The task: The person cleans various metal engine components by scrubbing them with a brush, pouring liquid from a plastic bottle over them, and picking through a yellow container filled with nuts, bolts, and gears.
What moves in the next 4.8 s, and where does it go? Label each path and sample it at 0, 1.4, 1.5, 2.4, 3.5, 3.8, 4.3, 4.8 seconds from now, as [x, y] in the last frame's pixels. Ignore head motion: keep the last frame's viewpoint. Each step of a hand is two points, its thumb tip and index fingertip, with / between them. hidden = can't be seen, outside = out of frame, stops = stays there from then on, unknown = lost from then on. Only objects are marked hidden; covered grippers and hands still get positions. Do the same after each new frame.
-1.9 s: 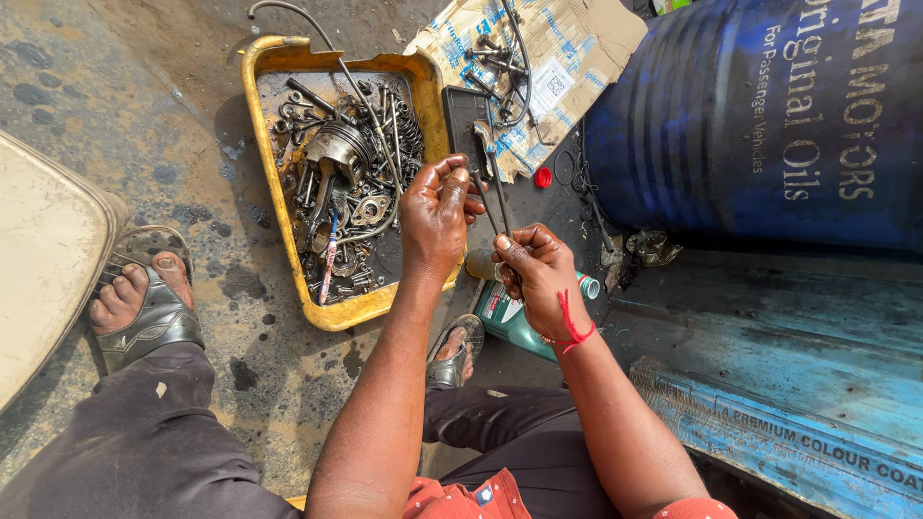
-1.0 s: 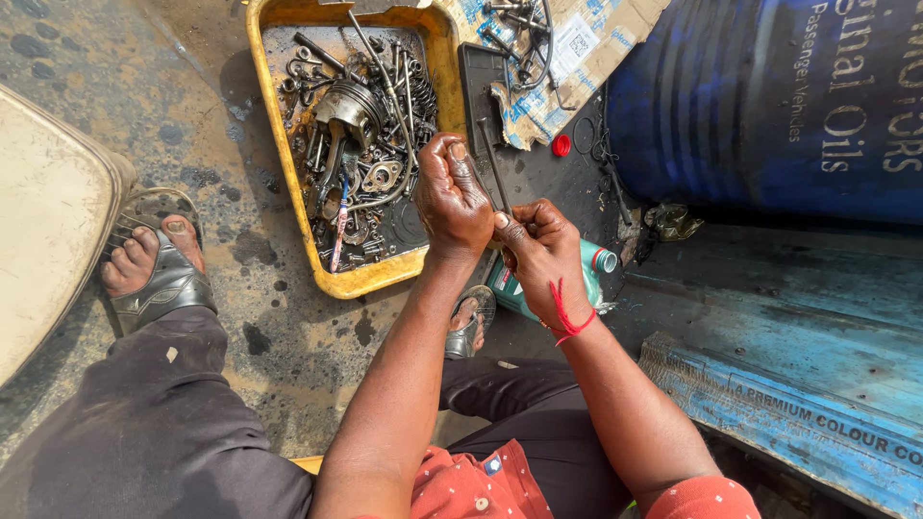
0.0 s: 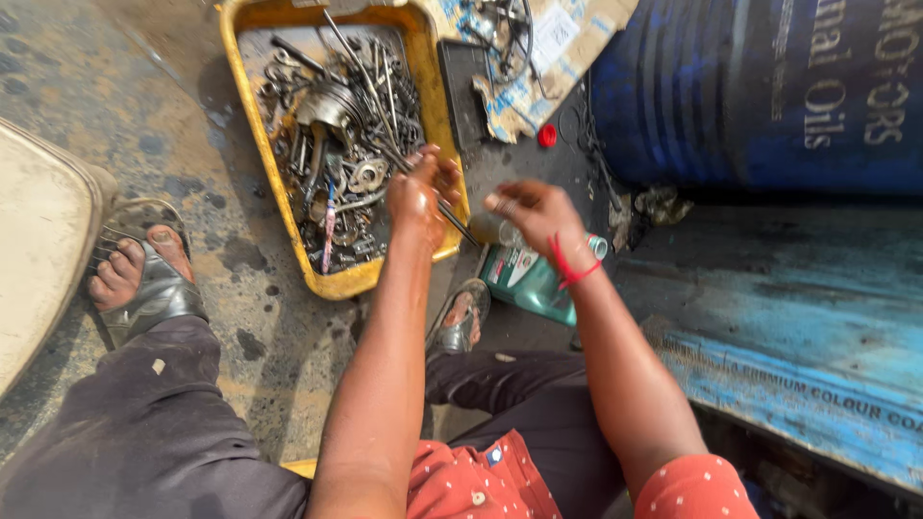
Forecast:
pair of thin metal push rods: [430, 195] [483, 172] [496, 179] [460, 173] [420, 185] [408, 185] [417, 188] [432, 191]
clear plastic bottle with blue cap: [495, 229] [663, 161] [647, 164] [635, 179] [582, 204] [580, 215] [609, 229] [600, 225]
left hand: [430, 153]/[439, 147] [475, 183]/[492, 167] [490, 188]/[501, 173] [454, 185]/[467, 162] [397, 151]/[399, 134] [381, 156]/[389, 148] [380, 168]/[397, 161] [396, 178]/[416, 169]
right hand: [496, 201]/[501, 192] [730, 149]/[655, 125] [705, 142]/[650, 122] [577, 177]/[628, 129] [536, 190]/[601, 129] [541, 206]/[601, 146] [557, 225]/[617, 163] [557, 214]/[609, 159]

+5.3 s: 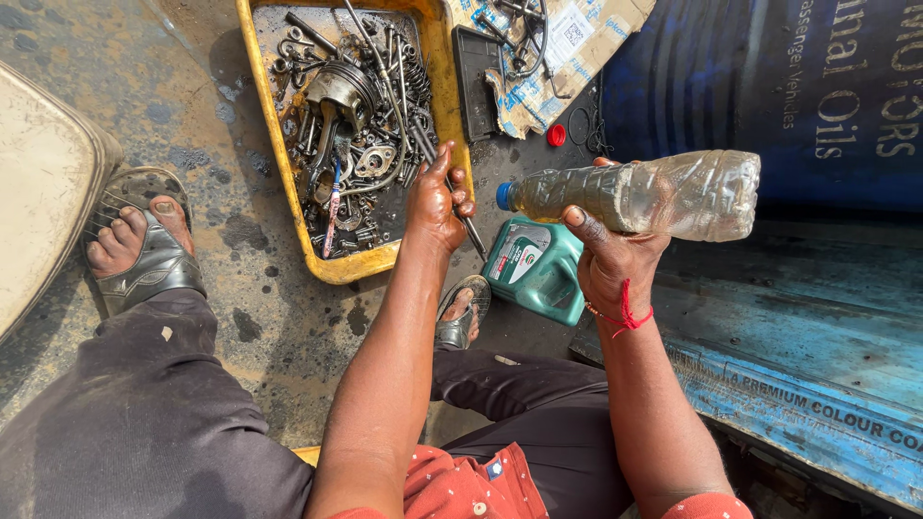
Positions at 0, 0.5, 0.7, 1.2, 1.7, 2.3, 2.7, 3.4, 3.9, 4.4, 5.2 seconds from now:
pair of thin metal push rods: [451, 192] [485, 178] [492, 191] [493, 185] [490, 185] [438, 185] [411, 184] [541, 7] stops
clear plastic bottle with blue cap: [635, 195] [683, 183] [682, 180] [683, 180] [678, 186] [667, 179] [727, 192] [767, 245] [762, 244] [598, 212] [522, 224]
left hand: [442, 152]/[449, 152] [512, 180]/[498, 204] [511, 193]/[505, 192] [494, 195]/[505, 179] [505, 187]/[514, 166] [442, 141]/[443, 143] [414, 161]/[414, 161] [580, 2]/outside [429, 183]/[422, 174] [357, 218]/[335, 208] [384, 220]/[354, 212]
right hand: [570, 219]/[632, 165] [613, 197]/[683, 148] [610, 195]/[681, 146] [612, 197]/[683, 144] [601, 205]/[675, 153] [696, 172]/[660, 159] [788, 191]/[734, 173] [802, 244]/[765, 224] [802, 239]/[757, 214] [638, 197]/[581, 200] [555, 225]/[516, 238]

